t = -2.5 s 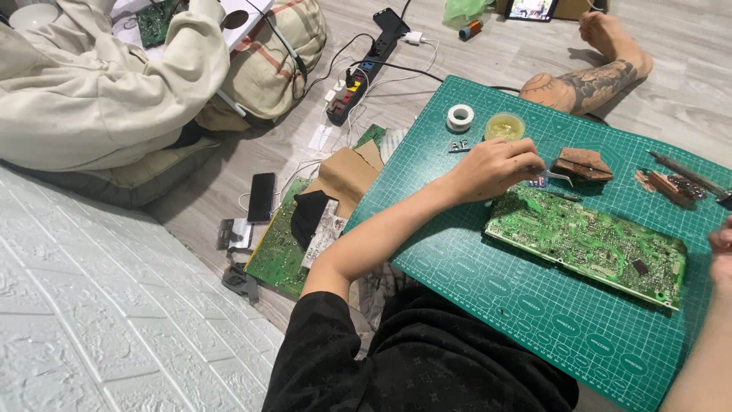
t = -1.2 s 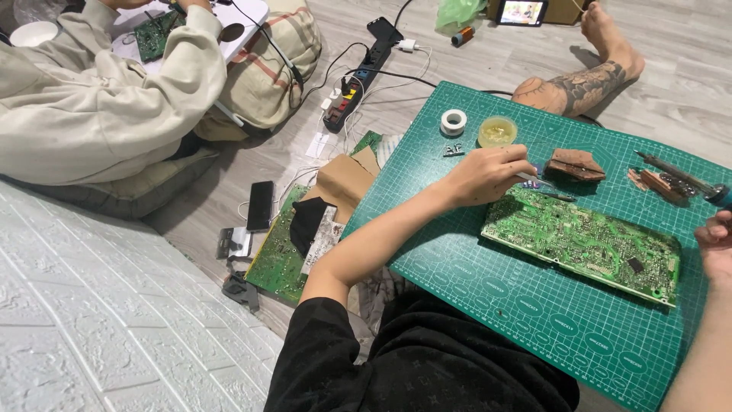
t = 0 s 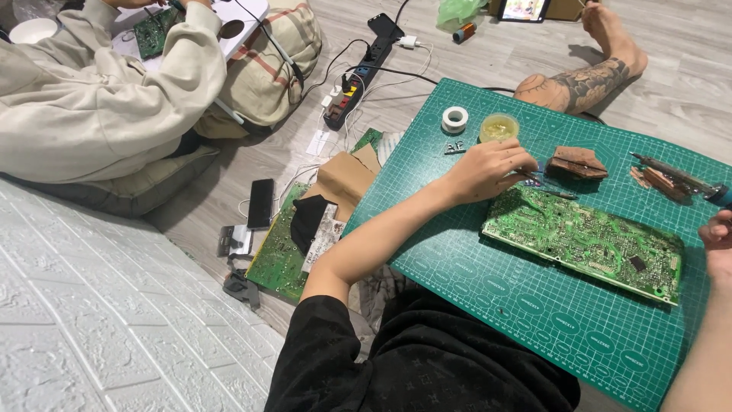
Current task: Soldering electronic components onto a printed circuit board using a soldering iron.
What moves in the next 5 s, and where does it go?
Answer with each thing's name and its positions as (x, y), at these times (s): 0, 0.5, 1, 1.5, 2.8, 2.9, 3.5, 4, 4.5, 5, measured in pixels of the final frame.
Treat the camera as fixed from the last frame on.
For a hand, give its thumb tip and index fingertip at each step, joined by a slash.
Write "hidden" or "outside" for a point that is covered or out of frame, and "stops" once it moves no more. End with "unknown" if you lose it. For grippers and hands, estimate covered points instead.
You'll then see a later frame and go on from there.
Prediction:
teal-handled soldering iron: (715, 193) (714, 196) (713, 199) (705, 207) (695, 200) stops
curved metal tweezers: (523, 174) (540, 173) (534, 167) (532, 178) (541, 173) stops
left hand: (529, 176)/(532, 167) (529, 174)/(538, 167) (525, 163)/(535, 158) (533, 173)/(532, 169) (541, 176)/(559, 156) (542, 177)/(558, 159) stops
right hand: outside outside outside outside outside/(723, 197) outside/(720, 198) outside/(722, 200) stops

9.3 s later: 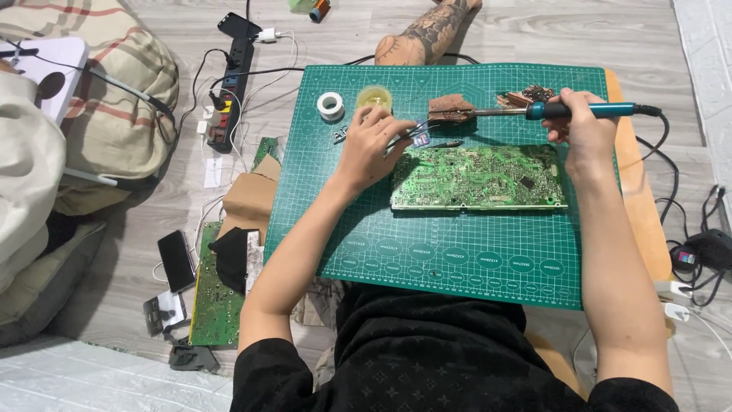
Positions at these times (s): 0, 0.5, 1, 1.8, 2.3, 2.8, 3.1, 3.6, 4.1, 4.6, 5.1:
teal-handled soldering iron: (536, 111) (534, 112) (528, 121) (528, 124) (532, 126) (528, 131) (530, 132) (528, 131) (550, 125) (563, 111) (588, 104)
curved metal tweezers: (407, 133) (405, 135) (405, 137) (406, 137) (407, 137) (406, 138) (406, 138) (406, 138) (401, 136) (409, 92) (422, 82)
left hand: (412, 137)/(415, 123) (411, 139)/(414, 126) (411, 140)/(416, 125) (411, 141)/(416, 127) (411, 142)/(416, 127) (411, 141)/(416, 128) (411, 142)/(416, 129) (412, 142)/(415, 128) (406, 138)/(413, 126) (409, 101)/(416, 92) (423, 88)/(429, 83)
right hand: (568, 90)/(560, 100) (566, 93)/(561, 104) (553, 111)/(545, 116) (551, 119)/(543, 120) (555, 122)/(547, 121) (538, 130)/(542, 131) (545, 126)/(544, 129) (541, 126)/(543, 129) (564, 100)/(556, 115) (592, 82)/(572, 101) (630, 77)/(604, 97)

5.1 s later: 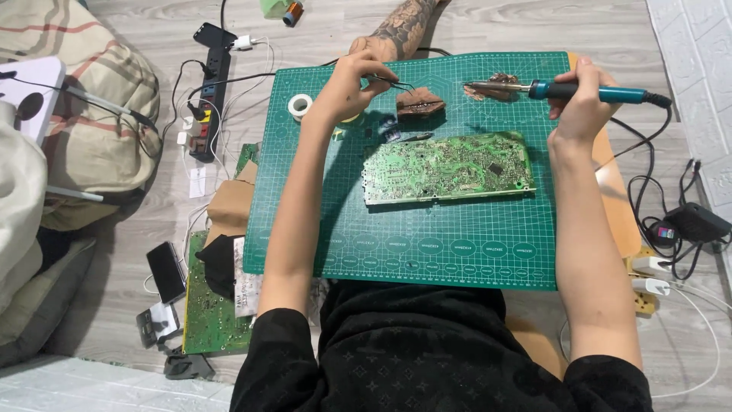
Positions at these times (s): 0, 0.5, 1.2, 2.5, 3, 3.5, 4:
teal-handled soldering iron: (549, 90) (545, 95) (545, 94) (541, 107) (529, 114) (524, 118) (529, 113)
curved metal tweezers: (388, 80) (401, 88) (402, 92) (399, 140) (405, 142) (406, 150) (406, 152)
left hand: (390, 86)/(394, 81) (402, 89)/(409, 87) (404, 90)/(412, 88) (399, 138)/(405, 138) (401, 141)/(407, 138) (407, 146)/(410, 144) (406, 150)/(408, 149)
right hand: (586, 61)/(563, 82) (580, 64)/(558, 85) (579, 64)/(558, 83) (580, 66)/(557, 96) (564, 67)/(540, 101) (558, 70)/(536, 103) (565, 68)/(540, 102)

